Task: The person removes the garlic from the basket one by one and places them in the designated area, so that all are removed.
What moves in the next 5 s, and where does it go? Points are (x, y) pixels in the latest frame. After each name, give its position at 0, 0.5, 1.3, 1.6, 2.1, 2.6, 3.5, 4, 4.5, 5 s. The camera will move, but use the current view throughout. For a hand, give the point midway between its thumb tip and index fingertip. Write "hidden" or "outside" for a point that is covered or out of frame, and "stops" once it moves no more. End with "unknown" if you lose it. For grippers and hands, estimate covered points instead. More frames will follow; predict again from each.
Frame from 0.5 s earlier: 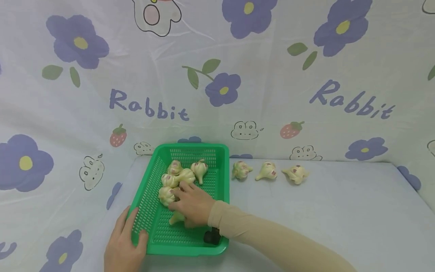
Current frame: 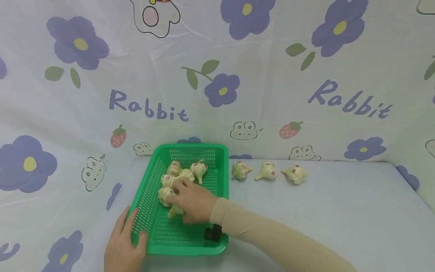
garlic bulb: (179, 208) (182, 202) (211, 187) (225, 183) (240, 180) (245, 186) (244, 198) stops
right hand: (185, 202) (190, 197) (217, 183) (229, 179) (241, 178) (245, 184) (243, 193) (243, 193) (241, 191) (242, 179)

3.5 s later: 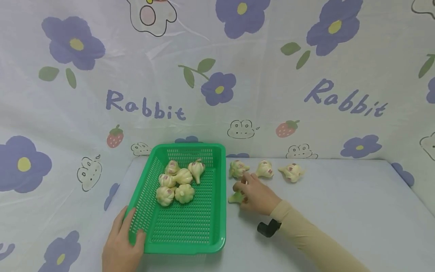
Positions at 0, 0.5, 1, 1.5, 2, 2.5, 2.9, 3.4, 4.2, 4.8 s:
right hand: (241, 192) (241, 192) (238, 189) (239, 178) (234, 175) (215, 176) (203, 178) (191, 180) (183, 186) (183, 190)

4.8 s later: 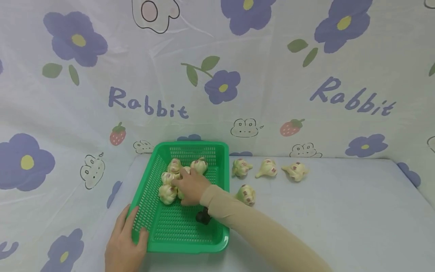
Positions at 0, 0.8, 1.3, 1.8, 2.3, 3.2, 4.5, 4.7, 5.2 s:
garlic bulb: (184, 192) (184, 193) (184, 194) (181, 194) (181, 192) (180, 193) (215, 187) (223, 185) (246, 183)
right hand: (185, 189) (188, 190) (188, 190) (186, 191) (185, 189) (185, 191) (215, 185) (222, 184) (242, 181)

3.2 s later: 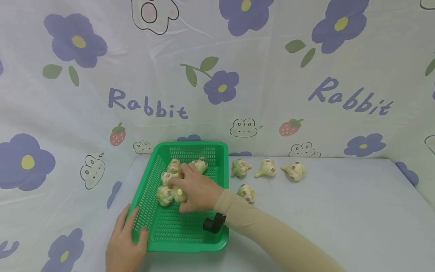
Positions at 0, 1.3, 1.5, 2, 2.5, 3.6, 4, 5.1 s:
garlic bulb: (180, 193) (215, 187) (222, 185) (246, 182) (270, 180) (271, 190) (268, 194) (268, 194)
right hand: (185, 190) (215, 185) (221, 184) (241, 181) (264, 179) (267, 186) (264, 189) (263, 189)

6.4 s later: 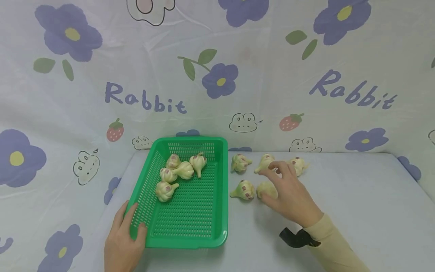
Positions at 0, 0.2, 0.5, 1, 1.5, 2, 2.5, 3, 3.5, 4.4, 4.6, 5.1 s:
right hand: (260, 179) (259, 180) (254, 183) (234, 183) (217, 184) (203, 181) (189, 175) (180, 173) (173, 177) (167, 185) (167, 188) (169, 190)

